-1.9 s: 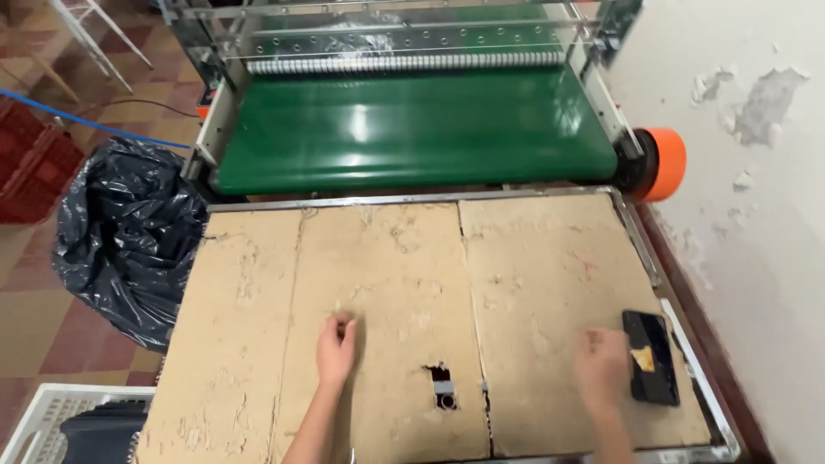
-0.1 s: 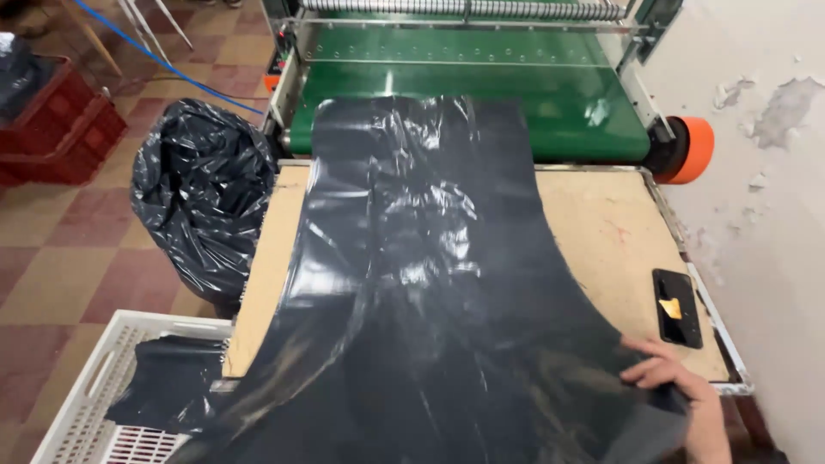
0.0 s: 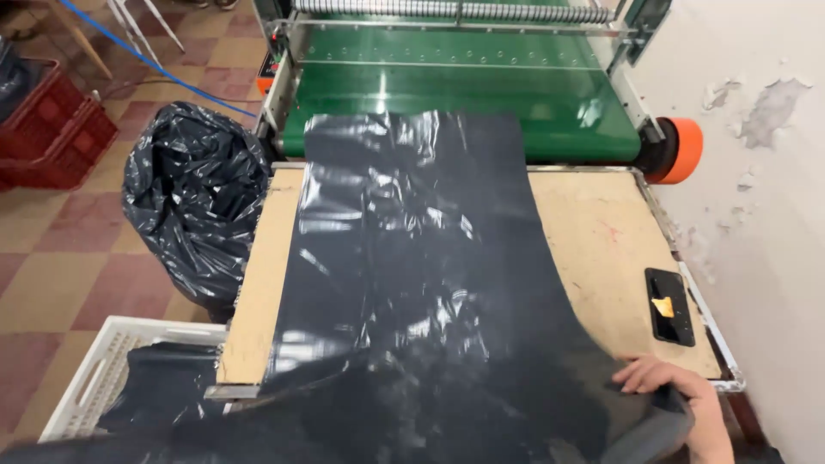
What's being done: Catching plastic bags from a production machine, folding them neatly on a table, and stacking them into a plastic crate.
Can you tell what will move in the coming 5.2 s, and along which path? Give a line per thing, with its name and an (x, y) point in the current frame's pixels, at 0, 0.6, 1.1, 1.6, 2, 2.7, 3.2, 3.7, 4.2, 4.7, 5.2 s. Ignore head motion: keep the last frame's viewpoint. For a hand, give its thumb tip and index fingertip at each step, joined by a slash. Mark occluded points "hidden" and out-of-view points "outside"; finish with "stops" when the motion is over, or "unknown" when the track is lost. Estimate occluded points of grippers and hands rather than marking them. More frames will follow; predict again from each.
black plastic bag: (419, 316) (421, 217) (422, 223) (409, 217) (412, 214) (422, 255) (424, 254) (416, 246) (427, 263) (426, 283) (429, 285)
left hand: (234, 339)/(205, 347) (297, 256)/(271, 257) (287, 310)/(282, 324) (289, 315)/(276, 327) (283, 309)/(277, 319) (319, 357)/(306, 344) (409, 254)/(403, 232) (394, 210)/(377, 193) (371, 221)/(358, 220) (314, 253)/(307, 246) (291, 240)/(285, 225)
right hand: (643, 406)/(640, 392) (541, 243)/(559, 242) (559, 278)/(567, 265) (553, 315)/(565, 315) (558, 306)/(565, 313) (544, 345)/(548, 331) (433, 264)/(430, 240) (491, 173)/(514, 165) (528, 196)/(533, 180) (539, 232)/(535, 234) (543, 241)/(530, 241)

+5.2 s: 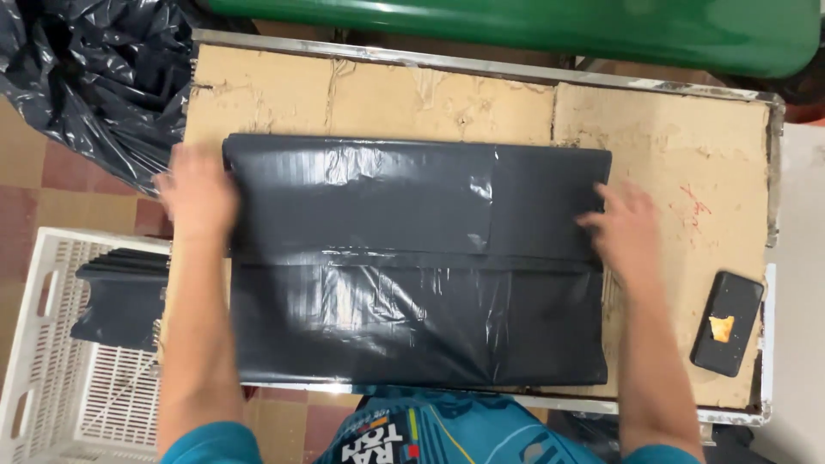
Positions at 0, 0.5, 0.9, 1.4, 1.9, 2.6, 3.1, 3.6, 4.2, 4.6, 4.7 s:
black plastic bag: (419, 260) (417, 263) (422, 265) (421, 260) (410, 288) (415, 287) (416, 289) (416, 293) (440, 337) (490, 297) (492, 296)
left hand: (233, 173)/(222, 147) (288, 186)/(270, 160) (342, 145)/(335, 139) (213, 167)/(209, 163) (247, 332)/(247, 325) (346, 315)/(328, 277) (416, 270)/(406, 226) (308, 346)/(289, 309) (398, 317)/(401, 334) (397, 278)/(399, 282) (402, 274)/(397, 278)
right hand: (588, 215)/(569, 212) (527, 193)/(537, 168) (570, 146)/(575, 143) (646, 172)/(643, 170) (599, 334)/(593, 343) (469, 331)/(495, 294) (426, 260)/(443, 224) (455, 302)/(469, 274) (387, 407)/(384, 395) (476, 368)/(469, 352) (472, 368)/(470, 354)

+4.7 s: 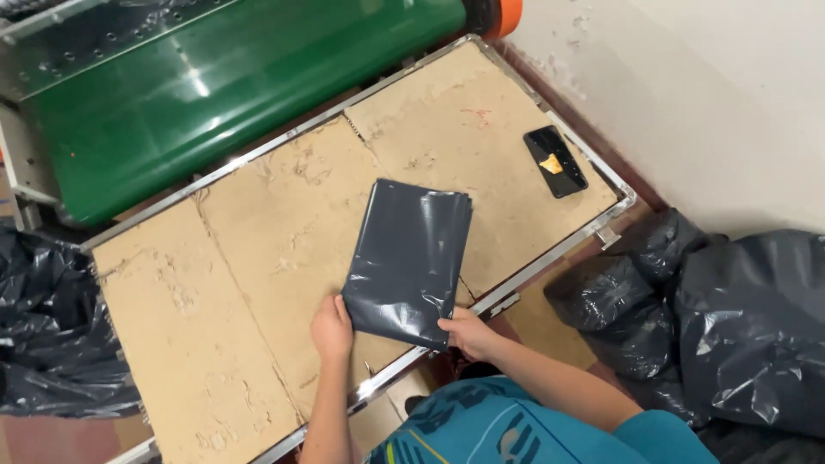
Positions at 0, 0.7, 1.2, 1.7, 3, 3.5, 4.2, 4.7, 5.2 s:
black plastic bag: (409, 263) (407, 247) (405, 264) (416, 251) outside outside outside outside outside
left hand: (337, 298)/(340, 306) (396, 287)/(375, 261) (398, 284)/(375, 260) (393, 276)/(349, 261) outside outside outside outside (340, 329)/(308, 320)
right hand: (432, 321)/(428, 315) (407, 346)/(393, 290) (432, 221)/(450, 195) (444, 214)/(440, 202) (257, 418)/(233, 393) unknown

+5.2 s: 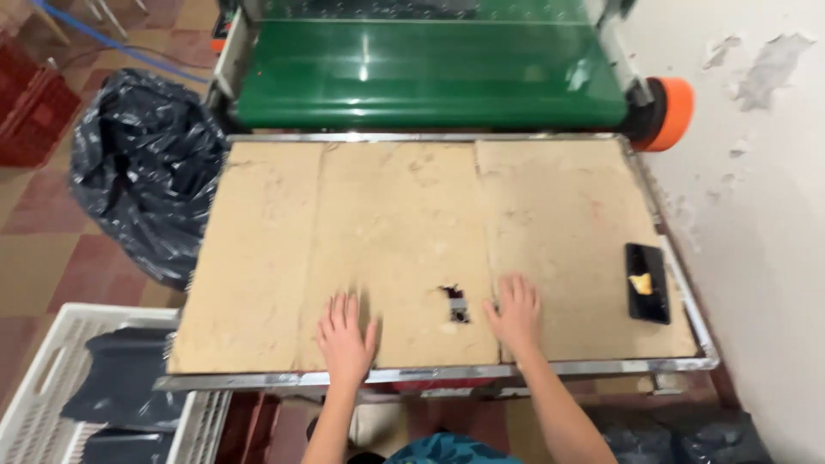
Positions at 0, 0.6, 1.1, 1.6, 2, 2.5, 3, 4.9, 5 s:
black plastic bag: (387, 9) (387, 9) (387, 9) (387, 9) (387, 9) (387, 9) (387, 9) (389, 280) (387, 277)
left hand: (374, 321)/(354, 297) (393, 326)/(377, 301) (382, 310)/(378, 299) (324, 261)/(328, 260) (321, 260)/(327, 262) (332, 265)/(327, 264) (365, 182)/(363, 190) (36, 230)/(43, 246) (72, 175)/(78, 196)
right hand: (486, 302)/(503, 277) (489, 308)/(507, 285) (456, 276)/(481, 254) (460, 277)/(483, 257) (461, 279)/(484, 259) (463, 282)/(483, 259) (408, 257)/(415, 240) (567, 394)/(578, 397) (561, 346)/(557, 342)

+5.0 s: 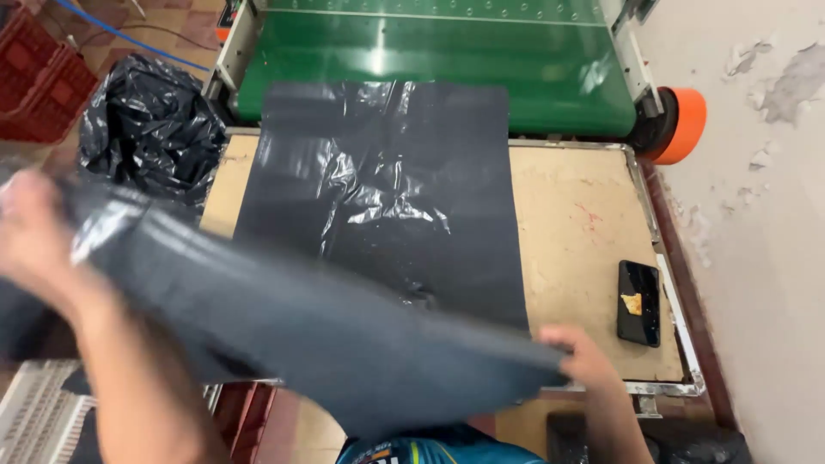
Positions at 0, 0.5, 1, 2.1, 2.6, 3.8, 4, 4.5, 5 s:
black plastic bag: (374, 271) (384, 210) (387, 194) (373, 230) (375, 252) (378, 284) (381, 282) (382, 286) (387, 291)
left hand: (55, 164)/(63, 184) (251, 265)/(223, 267) (233, 289)/(230, 290) (336, 332)/(335, 304) (351, 241)/(340, 219) (337, 199)/(324, 198) (306, 215)/(297, 217) (229, 221)/(225, 202) (309, 228)/(297, 205)
right hand: (538, 350)/(534, 346) (511, 259)/(527, 262) (532, 277)/(546, 267) (394, 334)/(394, 312) (396, 246)/(398, 216) (496, 185)/(500, 172) (502, 204)/(499, 207) (520, 227)/(510, 229) (439, 234)/(442, 212)

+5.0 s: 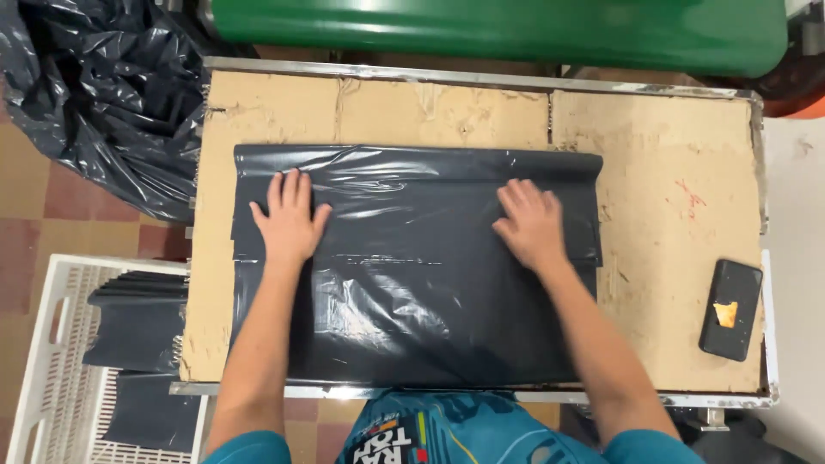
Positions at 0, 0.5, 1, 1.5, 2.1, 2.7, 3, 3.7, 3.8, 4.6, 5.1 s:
black plastic bag: (419, 264) (426, 261) (414, 269) (412, 278) (417, 273) (422, 270) (420, 270) (455, 307) (490, 282) (482, 269) (482, 275)
yellow snack piece: (726, 313) (726, 313) (726, 313) (726, 313) (726, 313) (726, 313) (726, 313) (726, 313) (726, 313) (714, 300) (792, 400)
left hand: (329, 208)/(310, 176) (304, 148)/(300, 139) (238, 282)/(262, 263) (335, 340)/(324, 308) (416, 306)/(409, 268) (372, 254)/(347, 208) (322, 335)/(310, 292) (404, 256)/(414, 291) (398, 251)/(412, 275) (426, 260)/(406, 262) (472, 228)/(455, 212)
right hand: (492, 214)/(497, 186) (568, 152)/(579, 142) (623, 271)/(622, 269) (515, 335)/(525, 303) (415, 302)/(420, 265) (467, 236)/(488, 202) (467, 268)/(497, 233) (461, 345)/(444, 340) (494, 330)/(462, 324) (700, 299)/(718, 306) (778, 405)/(793, 401)

